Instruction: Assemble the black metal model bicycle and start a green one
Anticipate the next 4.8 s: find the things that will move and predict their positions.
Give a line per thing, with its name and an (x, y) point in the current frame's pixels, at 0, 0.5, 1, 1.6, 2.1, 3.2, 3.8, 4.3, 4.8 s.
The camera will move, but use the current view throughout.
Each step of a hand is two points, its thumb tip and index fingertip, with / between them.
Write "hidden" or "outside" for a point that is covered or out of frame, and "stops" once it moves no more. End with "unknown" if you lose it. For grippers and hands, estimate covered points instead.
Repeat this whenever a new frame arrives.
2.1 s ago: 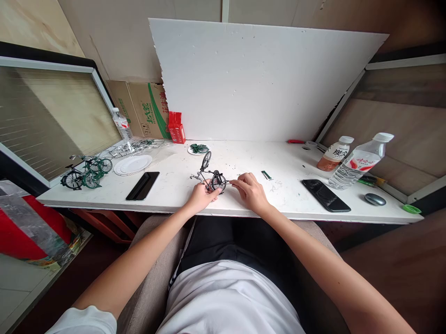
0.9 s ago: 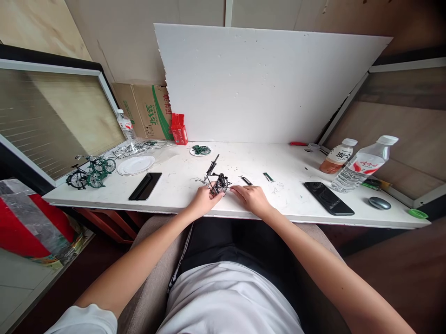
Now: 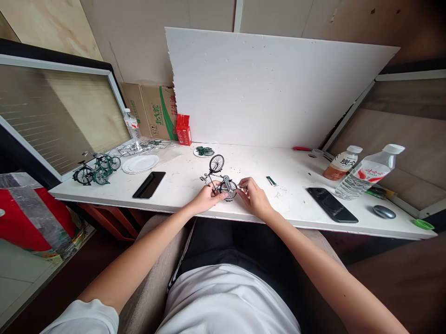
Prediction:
black model bicycle: (220, 180) (223, 184) (231, 193) (229, 186) (166, 164) (110, 173) (111, 171) (114, 172) (117, 173)
small thin screwdriver: (240, 189) (245, 188) (253, 184) (261, 175) (245, 182) (240, 185) stops
left hand: (229, 194)/(224, 186) (229, 199)/(226, 191) (227, 213)/(230, 203) (227, 189)/(224, 192) (167, 166)/(160, 167) (116, 172)/(105, 175) (122, 172)/(110, 173) unknown
right hand: (237, 190)/(240, 189) (240, 189)/(242, 188) (249, 184)/(251, 187) (250, 178)/(256, 183) (240, 189)/(246, 191) (240, 191)/(243, 193) stops

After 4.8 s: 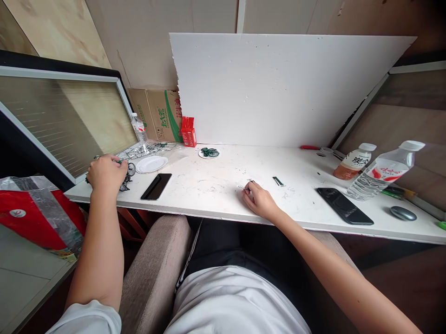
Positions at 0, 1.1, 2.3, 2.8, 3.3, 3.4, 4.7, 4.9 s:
black smartphone: (156, 186) (156, 186) (156, 186) (156, 186) (156, 186) (157, 185) (162, 183) (166, 177)
left hand: (130, 162)/(122, 161) (163, 179)/(160, 177) unknown

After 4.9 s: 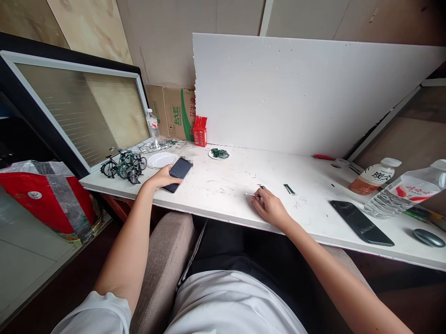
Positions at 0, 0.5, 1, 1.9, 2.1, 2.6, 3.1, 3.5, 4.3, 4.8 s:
left hand: (184, 182)/(181, 170) (169, 159)/(185, 156) (172, 157)/(190, 160) (173, 159)/(188, 161) (175, 161)/(189, 162) (175, 160)/(192, 163) (180, 164)/(192, 164) (181, 168)/(193, 166) (181, 160)/(194, 166) (192, 170)/(191, 168)

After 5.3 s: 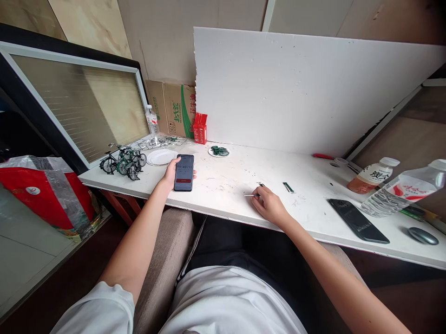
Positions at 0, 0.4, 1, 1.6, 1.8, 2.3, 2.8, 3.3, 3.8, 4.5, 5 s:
black smartphone: (184, 173) (181, 174) (164, 178) stops
small white plate: (218, 152) (218, 152) (218, 152) (218, 152) (218, 152) (218, 152) (218, 152) (219, 152) (227, 169) (227, 179) (233, 180)
pile of green bicycle parts: (220, 150) (220, 150) (220, 150) (220, 150) (220, 150) (220, 150) (220, 150) (220, 151) (226, 167) (227, 178) (233, 178)
left hand: (181, 158)/(193, 164) (179, 157)/(189, 166) (173, 160)/(171, 168) (177, 180)/(169, 174) (177, 179)/(167, 176) (205, 166)/(201, 161) (226, 164)/(221, 162) (225, 164)/(219, 161) (233, 189)/(225, 178) (217, 177)/(212, 180) (218, 176)/(215, 177)

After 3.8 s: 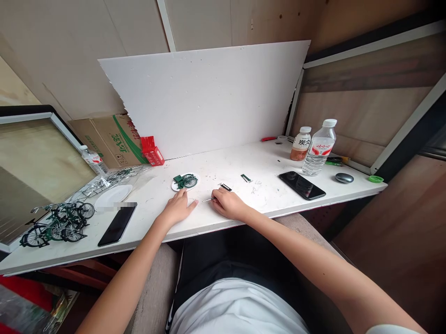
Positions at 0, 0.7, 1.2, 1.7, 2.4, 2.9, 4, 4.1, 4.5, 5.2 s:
small white plate: (185, 183) (187, 193) (192, 192) (195, 194) (191, 190) (164, 185) (115, 196) (111, 197) stops
pile of green bicycle parts: (185, 181) (189, 191) (193, 189) (196, 191) (201, 188) (203, 191) stops
left hand: (197, 200)/(188, 191) (176, 195)/(174, 200) (176, 194)/(174, 196) (187, 195)/(181, 202) (176, 188)/(175, 194) (151, 185)/(151, 189) unknown
right hand: (213, 201)/(215, 203) (216, 200)/(216, 202) (210, 205)/(209, 204) (211, 200)/(211, 204) (211, 198)/(212, 203) (212, 198)/(213, 204) (212, 197)/(212, 203) (213, 196)/(212, 198) (219, 192)/(218, 192) (217, 194)/(214, 198)

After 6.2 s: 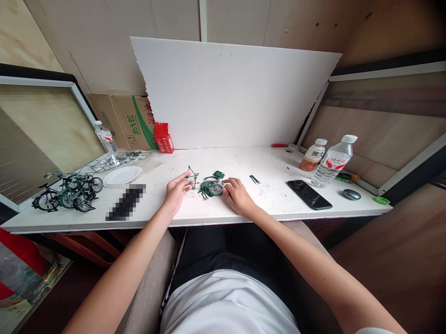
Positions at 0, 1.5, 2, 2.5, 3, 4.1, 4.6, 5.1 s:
right hand: (225, 189)/(223, 195) (224, 190)/(224, 195) (224, 191)/(225, 197) (222, 191)/(223, 197) (222, 192)/(221, 198) (230, 188)/(232, 190) (221, 195)/(219, 194) (220, 198)/(216, 194)

